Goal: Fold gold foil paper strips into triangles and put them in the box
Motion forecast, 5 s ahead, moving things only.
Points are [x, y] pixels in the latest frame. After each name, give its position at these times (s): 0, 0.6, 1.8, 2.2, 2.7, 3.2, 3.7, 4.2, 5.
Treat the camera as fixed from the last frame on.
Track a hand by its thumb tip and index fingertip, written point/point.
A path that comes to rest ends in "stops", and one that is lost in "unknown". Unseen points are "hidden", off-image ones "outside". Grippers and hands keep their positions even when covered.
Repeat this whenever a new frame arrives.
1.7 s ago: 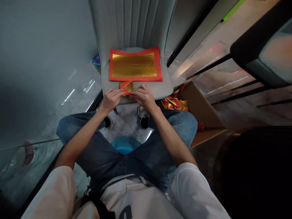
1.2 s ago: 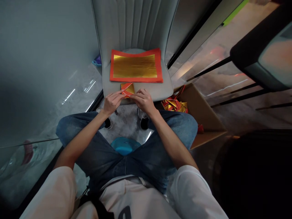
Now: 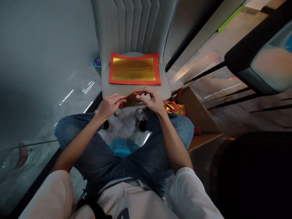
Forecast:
folded red and gold foil paper: [130, 100] [127, 109] [127, 100] [127, 98] [129, 97] [134, 92] [142, 85] [144, 88] [164, 76]
left hand: [125, 99]/[127, 98] [128, 104]/[126, 102] [120, 101]/[117, 97] [119, 100]/[115, 97] [123, 96]/[120, 92] [129, 92]/[128, 88] [132, 79]/[130, 77] [138, 81]/[133, 83] [131, 74]/[130, 74]

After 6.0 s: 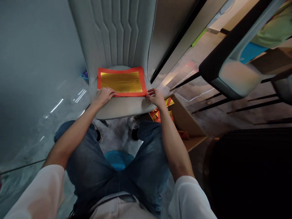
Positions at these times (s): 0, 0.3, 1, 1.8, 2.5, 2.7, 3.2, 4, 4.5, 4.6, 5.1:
red-bordered gold foil sheet: [121, 82] [121, 84] [117, 103] [115, 105] [114, 102] [114, 103] [116, 104] [112, 107] [112, 126] [112, 126] [111, 121]
left hand: [116, 94]/[116, 95] [115, 94]/[115, 96] [103, 110]/[102, 108] [90, 106]/[85, 101] [90, 102]/[86, 98] [88, 101]/[85, 97] [85, 99]/[84, 99] [91, 107]/[88, 100] [106, 121]/[109, 114] [111, 117]/[113, 112] [110, 110]/[110, 109]
right hand: [146, 95]/[148, 93] [147, 87]/[149, 93] unknown

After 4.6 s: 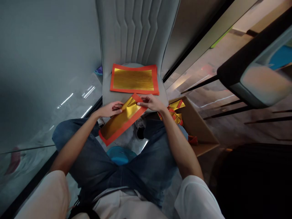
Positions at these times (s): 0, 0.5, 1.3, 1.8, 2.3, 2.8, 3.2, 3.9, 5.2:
red-bordered gold foil sheet: [123, 119] [122, 115] [124, 111] [124, 114] [124, 114] [124, 114] [124, 116] [124, 116] [124, 112]
left hand: [123, 111]/[124, 106] [123, 104]/[122, 104] [118, 99]/[119, 98] [118, 98]/[118, 101] [118, 98]/[118, 101] [119, 98]/[118, 100] [119, 99]/[118, 101] [119, 99]/[118, 102] [117, 97]/[117, 102]
right hand: [137, 105]/[137, 105] [134, 99]/[135, 97] [133, 97]/[135, 99] stops

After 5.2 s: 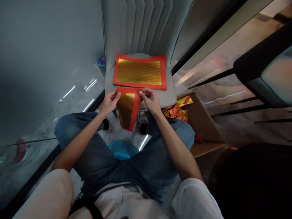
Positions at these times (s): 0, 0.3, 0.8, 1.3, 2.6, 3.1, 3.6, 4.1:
left hand: [121, 92]/[121, 97] [123, 94]/[119, 101] [122, 96]/[122, 101] [123, 97]/[122, 99] [121, 97]/[121, 100] [122, 98]/[121, 99] [121, 96]/[119, 97] [120, 97]/[118, 99]
right hand: [138, 91]/[139, 95] [139, 90]/[140, 94] [143, 88]/[144, 92] [144, 88]/[145, 91] [138, 93]/[140, 96] [138, 92]/[143, 96] [135, 94]/[137, 96] [134, 94]/[136, 97]

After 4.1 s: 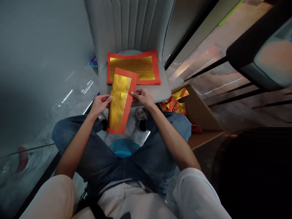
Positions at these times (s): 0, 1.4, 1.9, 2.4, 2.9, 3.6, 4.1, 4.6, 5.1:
left hand: [113, 96]/[113, 98] [114, 96]/[112, 97] [114, 97]/[113, 99] [115, 101]/[113, 102] [116, 102]/[113, 103] [117, 105]/[114, 106] [116, 107]/[112, 108] [118, 113]/[113, 113] [118, 111]/[114, 111]
right hand: [127, 91]/[131, 94] [126, 94]/[130, 95] [126, 96]/[131, 96] [126, 100]/[131, 100] [125, 105]/[130, 105] [125, 107]/[129, 108] [125, 107]/[128, 108] [126, 110]/[130, 111] [126, 115]/[129, 115]

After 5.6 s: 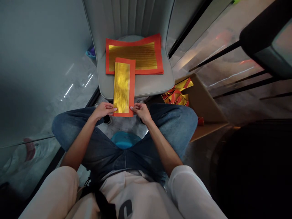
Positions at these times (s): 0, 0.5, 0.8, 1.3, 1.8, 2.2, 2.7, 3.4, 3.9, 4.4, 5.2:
red-bordered gold foil sheet: [124, 87] [125, 86] [125, 85] [126, 84] [125, 86] [126, 85] [134, 77] [132, 77] stops
left hand: [120, 110]/[116, 109] [120, 109]/[115, 107] [120, 107]/[115, 106] [120, 112]/[116, 110] [120, 110]/[117, 110] [122, 117]/[116, 103] [119, 100]/[121, 96] [112, 96]/[114, 92] [114, 98]/[114, 94] [122, 106]/[118, 92] [121, 107]/[120, 93]
right hand: [128, 106]/[131, 107] [128, 106]/[131, 107] [127, 109]/[130, 109] [128, 109]/[131, 109] [129, 112]/[131, 110] [134, 109]/[141, 103] [131, 99]/[134, 101] [127, 97]/[125, 97] [124, 91]/[126, 91] [123, 88]/[125, 84] [123, 85]/[127, 81]

